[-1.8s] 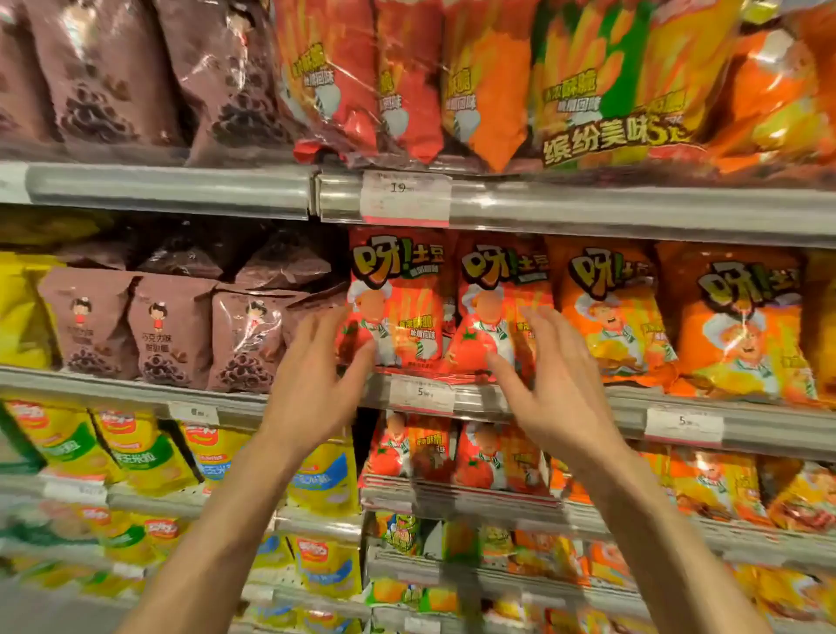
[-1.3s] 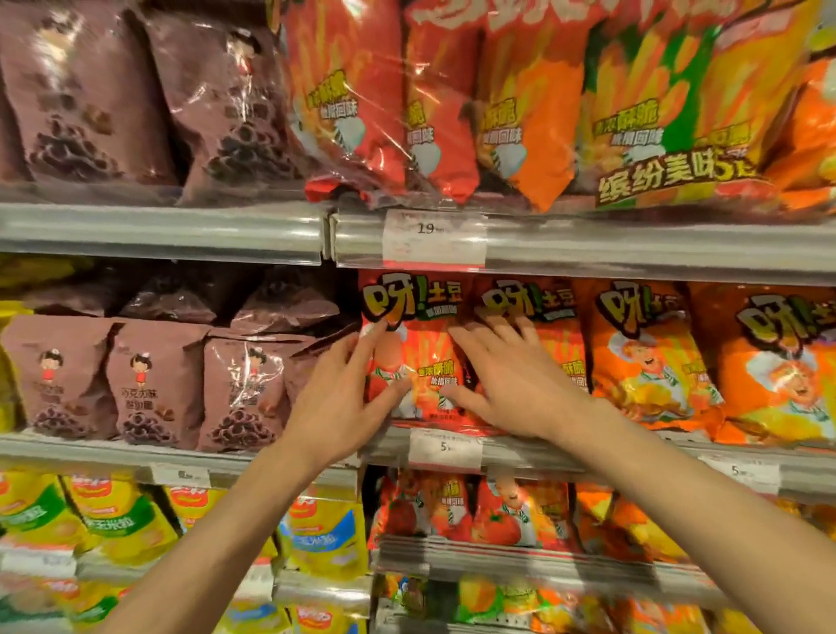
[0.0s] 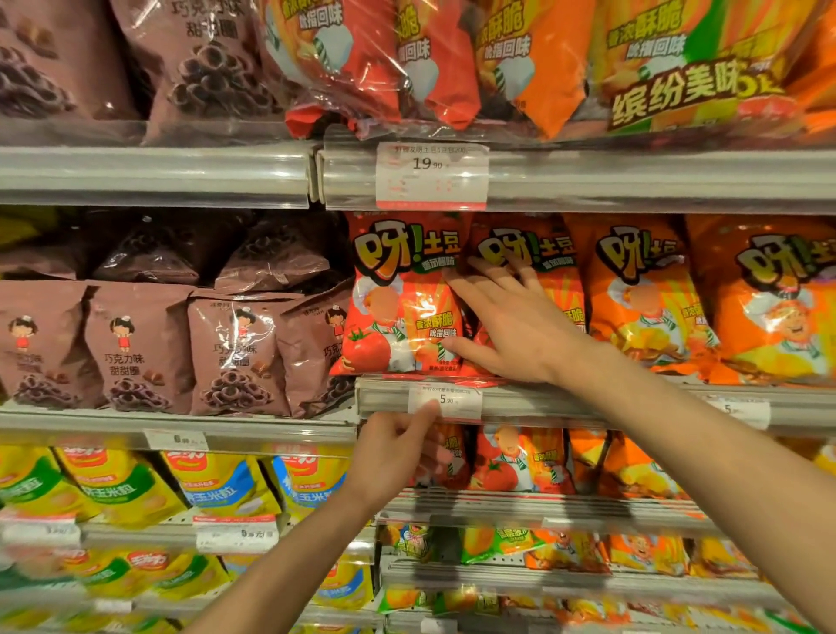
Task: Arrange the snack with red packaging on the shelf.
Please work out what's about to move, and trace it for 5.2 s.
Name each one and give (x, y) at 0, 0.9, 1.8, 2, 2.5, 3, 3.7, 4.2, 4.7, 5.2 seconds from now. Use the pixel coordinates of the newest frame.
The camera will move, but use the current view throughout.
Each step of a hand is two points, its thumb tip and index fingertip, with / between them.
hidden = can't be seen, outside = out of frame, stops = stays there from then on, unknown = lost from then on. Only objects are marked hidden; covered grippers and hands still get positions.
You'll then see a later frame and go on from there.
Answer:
orange potato stick bag: (771, 301) (771, 301) (771, 301) (771, 301) (771, 301) (771, 301) (785, 299) (794, 299) (795, 297) (814, 294)
left hand: (434, 399)/(441, 446) (447, 394)/(467, 443) (460, 396)/(485, 438) (460, 392)/(489, 435) (460, 392)/(492, 441) (620, 412)/(636, 456) (720, 404)/(747, 453) (738, 401)/(746, 450) (748, 397)/(759, 446) (743, 398)/(753, 446)
right hand: (444, 336)/(450, 273) (447, 335)/(453, 267) (543, 344)/(553, 289) (544, 342)/(552, 287) (538, 342)/(549, 285) (676, 345)/(665, 300) (716, 358)/(688, 307) (771, 388)/(728, 338) (772, 388)/(728, 340) (730, 349)/(699, 292)

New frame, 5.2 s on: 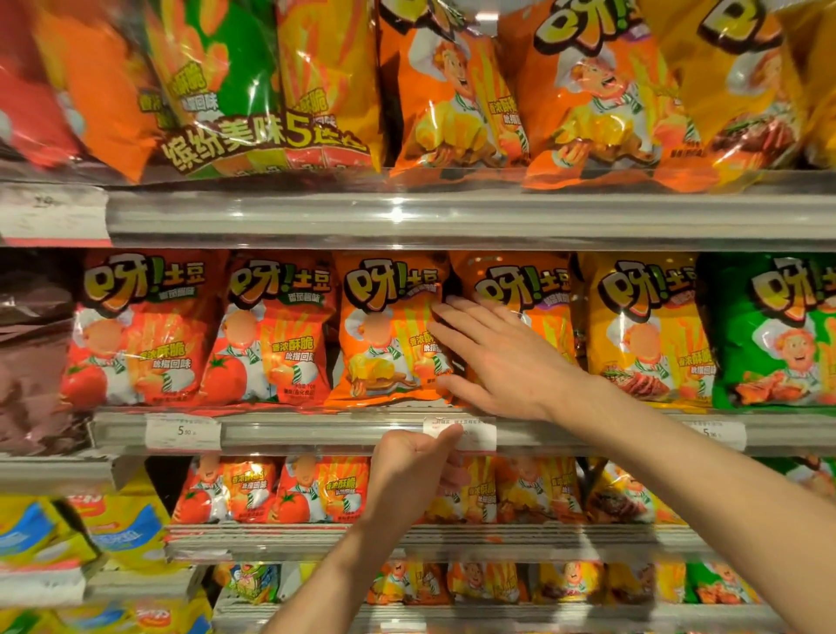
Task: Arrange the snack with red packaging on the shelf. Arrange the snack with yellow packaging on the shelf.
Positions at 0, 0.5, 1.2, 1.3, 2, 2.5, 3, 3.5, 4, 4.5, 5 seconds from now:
left hand: (461, 421)/(467, 469) (460, 422)/(464, 466) (461, 423)/(472, 466) (465, 421)/(477, 465) (474, 421)/(482, 464) (476, 421)/(489, 464) (468, 423)/(484, 460) (479, 529)/(463, 487) (652, 536)/(619, 506) (738, 480)/(710, 454) (686, 472)/(685, 420)
right hand: (436, 374)/(432, 319) (421, 375)/(416, 321) (501, 345)/(522, 300) (519, 348)/(549, 303) (528, 360)/(553, 311) (519, 360)/(542, 314) (520, 375)/(551, 322) (564, 564)/(596, 499) (735, 571)/(720, 519) (824, 516)/(797, 477) (743, 477)/(725, 437)

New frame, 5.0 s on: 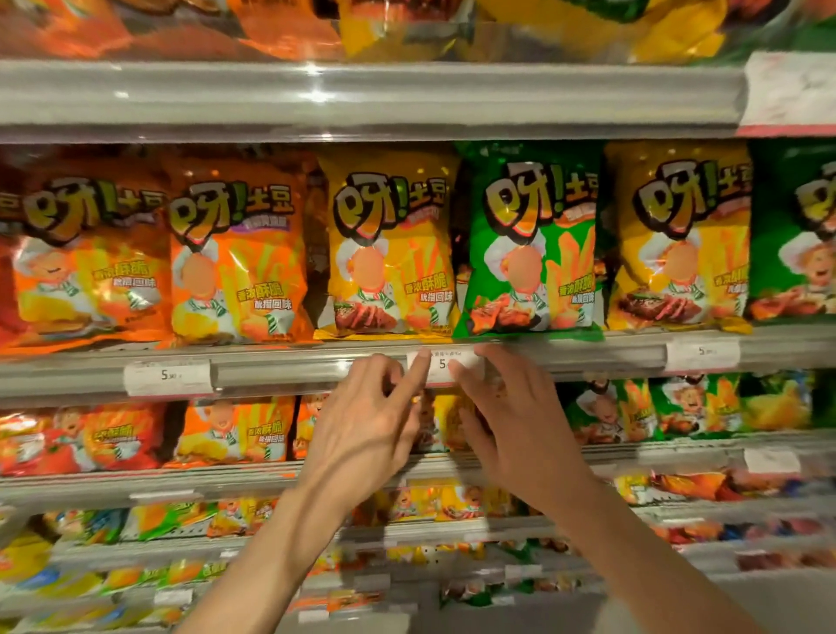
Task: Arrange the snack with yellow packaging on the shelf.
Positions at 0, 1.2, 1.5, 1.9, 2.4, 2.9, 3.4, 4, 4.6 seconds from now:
left hand: (410, 404)/(418, 350) (415, 319)/(411, 254) (415, 316)/(405, 259) (416, 318)/(408, 256) (425, 435)/(440, 380) (439, 428)/(450, 369) (433, 435)/(447, 372) (453, 433)/(453, 376) (567, 447)/(524, 386)
right hand: (468, 406)/(464, 366) (490, 405)/(462, 362) (492, 405)/(462, 362) (492, 397)/(462, 360) (515, 408)/(487, 365) (552, 298)/(584, 227) (539, 308)/(572, 234) (536, 352)/(586, 286) (638, 443)/(659, 379)

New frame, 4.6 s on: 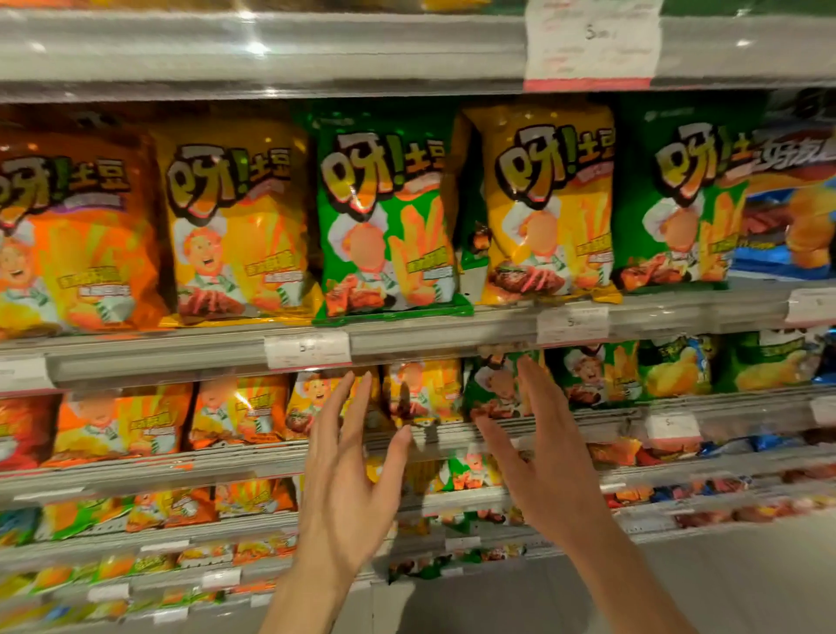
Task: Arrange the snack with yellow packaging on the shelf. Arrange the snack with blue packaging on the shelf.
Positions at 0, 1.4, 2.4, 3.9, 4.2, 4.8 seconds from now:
left hand: (407, 426)/(373, 367) (588, 320)/(611, 348) (587, 320)/(611, 356) (590, 317)/(614, 354) (592, 327)/(593, 364) (730, 406)/(667, 384)
right hand: (483, 419)/(517, 354) (648, 338)/(644, 302) (605, 258)/(600, 205) (676, 257)/(725, 197) (693, 338)/(722, 284) (790, 425)/(785, 378)

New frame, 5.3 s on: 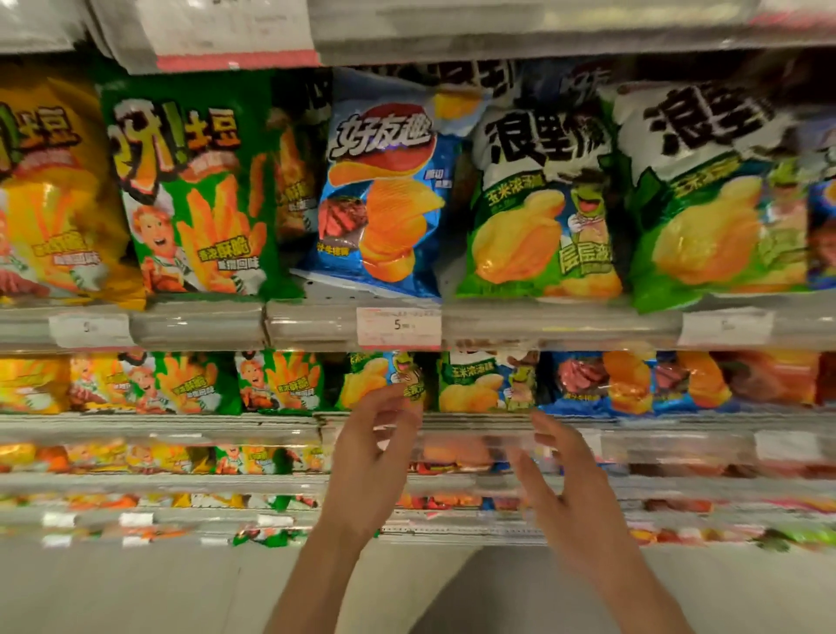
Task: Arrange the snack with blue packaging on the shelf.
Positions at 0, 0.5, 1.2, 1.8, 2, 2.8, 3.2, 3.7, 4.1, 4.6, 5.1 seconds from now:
blue chip bag: (385, 187) (385, 187) (385, 187) (374, 200) (374, 202) (360, 199) stops
green and white chip bag: (542, 205) (542, 205) (542, 205) (542, 205) (542, 205) (542, 205) (542, 205) (529, 202) (511, 203) (501, 203) (504, 202)
left hand: (412, 410)/(413, 390) (388, 328)/(405, 345) (377, 315)/(405, 335) (377, 315)/(408, 350) (376, 314)/(407, 348) (376, 316)/(410, 347) (376, 318)/(408, 343) (405, 321)/(425, 339) (414, 320)/(437, 345) (413, 324)/(435, 343) (409, 328)/(434, 351)
right hand: (516, 453)/(529, 410) (489, 395)/(500, 348) (449, 369)/(442, 320) (370, 233)/(429, 158) (374, 238)/(422, 150) (356, 250)/(399, 160) (357, 249)/(399, 160) (488, 228)/(527, 179) (485, 236)/(529, 179) (477, 243)/(500, 202) (485, 291)/(550, 220)

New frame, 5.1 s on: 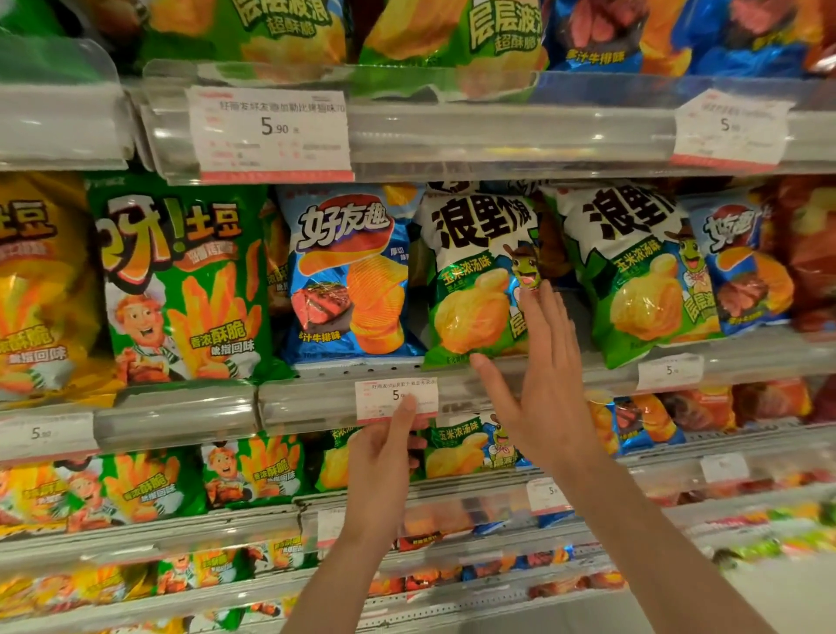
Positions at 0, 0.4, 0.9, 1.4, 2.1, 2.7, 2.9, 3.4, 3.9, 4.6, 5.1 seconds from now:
green and white chip bag: (636, 272) (636, 272) (636, 272) (636, 272) (636, 272) (636, 272) (632, 266) (604, 264) (615, 265) stops
blue chip bag: (738, 259) (738, 259) (738, 259) (738, 259) (738, 259) (738, 259) (738, 259) (738, 259) (746, 256) (715, 255) (731, 257)
left hand: (407, 396)/(433, 416) (458, 484)/(429, 437) (623, 471)/(575, 431) (736, 424)/(686, 407) (652, 360)/(671, 393) (649, 359)/(659, 395) (651, 357)/(669, 397) (639, 365)/(648, 399) (642, 360)/(655, 396) (641, 359)/(665, 399) (644, 362)/(668, 396)
right hand: (480, 355)/(527, 290) (518, 500)/(544, 426) (683, 490)/(666, 437) (805, 444)/(784, 401) (705, 407)/(704, 357) (730, 332)/(730, 280) (677, 316)/(665, 255) (625, 318)/(621, 263) (698, 291)/(707, 244) (703, 298)/(723, 255) (741, 343)/(723, 312)

